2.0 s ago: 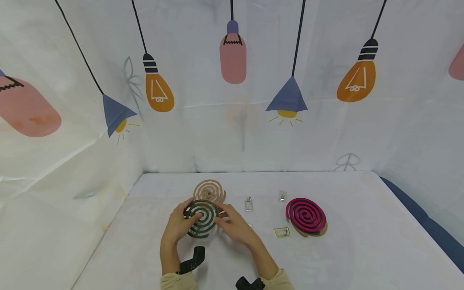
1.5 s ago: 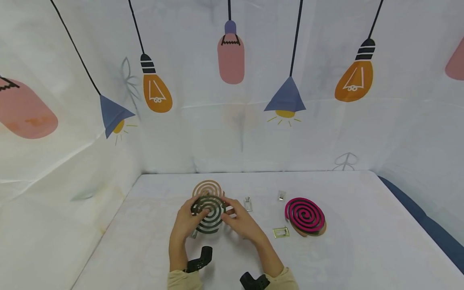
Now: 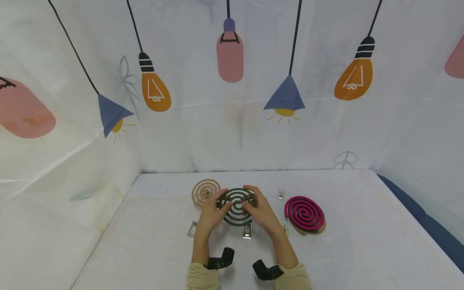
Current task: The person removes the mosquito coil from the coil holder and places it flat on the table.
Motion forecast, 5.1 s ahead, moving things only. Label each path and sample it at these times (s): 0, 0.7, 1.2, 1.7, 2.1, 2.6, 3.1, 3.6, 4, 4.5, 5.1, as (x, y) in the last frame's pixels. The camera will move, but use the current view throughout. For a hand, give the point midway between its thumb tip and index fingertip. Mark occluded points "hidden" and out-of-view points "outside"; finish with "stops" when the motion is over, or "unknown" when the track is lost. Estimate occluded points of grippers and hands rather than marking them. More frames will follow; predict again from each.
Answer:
dark green mosquito coil: (238, 206) (248, 205) (250, 205) (253, 205) (255, 205) (256, 204) (259, 203) (263, 202) (268, 203) (273, 202) (276, 203)
left hand: (230, 198) (238, 198) (240, 198) (243, 198) (244, 198) (245, 197) (248, 198) (252, 199) (255, 200) (259, 201) (261, 202)
right hand: (243, 197) (253, 195) (255, 195) (258, 194) (259, 194) (261, 193) (264, 192) (269, 192) (273, 193) (279, 192) (286, 192)

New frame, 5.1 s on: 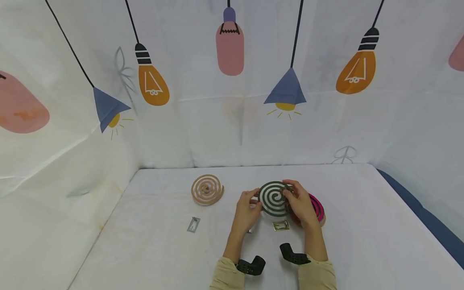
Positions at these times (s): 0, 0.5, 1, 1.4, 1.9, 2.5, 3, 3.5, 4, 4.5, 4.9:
dark green mosquito coil: (276, 198) (281, 196) (289, 196) (294, 198) (301, 203) (304, 205) stops
left hand: (261, 198) (266, 197) (273, 198) (279, 201) (285, 206) (291, 212) (292, 213) (282, 205) (255, 192) (228, 187) (213, 186)
right hand: (286, 187) (294, 187) (302, 186) (307, 187) (313, 191) (318, 193) (318, 198) (319, 195) (309, 186) (291, 185) (280, 184)

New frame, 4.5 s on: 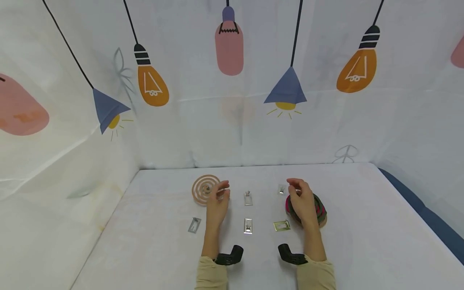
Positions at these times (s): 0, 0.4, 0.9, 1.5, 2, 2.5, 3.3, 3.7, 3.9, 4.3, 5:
tan mosquito coil: (207, 190) (207, 190) (207, 190) (207, 190) (207, 190) (207, 190) (206, 191) (206, 189) (206, 189) (210, 188) (220, 191)
left hand: (229, 187) (214, 187) (195, 189) (189, 195) (189, 196) (192, 195) (190, 193) (189, 194) (190, 194) (194, 194) (205, 194)
right hand: (292, 185) (280, 184) (258, 188) (236, 193) (226, 190) (224, 187) (221, 188) (221, 187) (222, 188) (226, 188) (235, 187)

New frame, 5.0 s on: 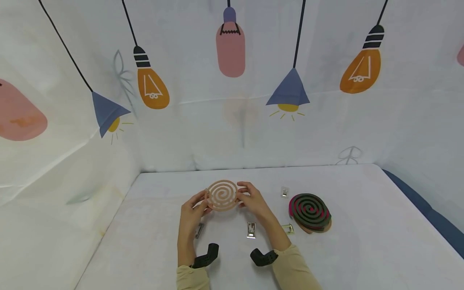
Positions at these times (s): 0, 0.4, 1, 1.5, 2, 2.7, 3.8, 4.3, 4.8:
tan mosquito coil: (222, 195) (228, 198) (237, 199) (242, 198) (247, 199) (256, 198) (262, 197) stops
left hand: (206, 197) (212, 199) (221, 199) (227, 198) (232, 198) (240, 196) (247, 195) stops
right hand: (237, 190) (242, 194) (250, 195) (256, 194) (261, 194) (270, 191) (277, 190) stops

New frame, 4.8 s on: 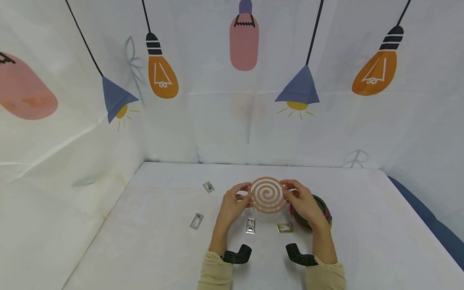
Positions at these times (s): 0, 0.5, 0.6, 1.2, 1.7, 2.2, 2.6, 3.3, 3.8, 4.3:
tan mosquito coil: (268, 195) (270, 195) (272, 195) (278, 196) (283, 196) (288, 198) (291, 199) (297, 201) (301, 202) (304, 203)
left hand: (251, 193) (254, 192) (255, 191) (261, 194) (268, 195) (272, 197) (275, 199) (281, 203) (287, 205) (289, 208)
right hand: (283, 189) (286, 189) (287, 189) (295, 190) (301, 190) (305, 190) (308, 191) (314, 192) (317, 192) (319, 193)

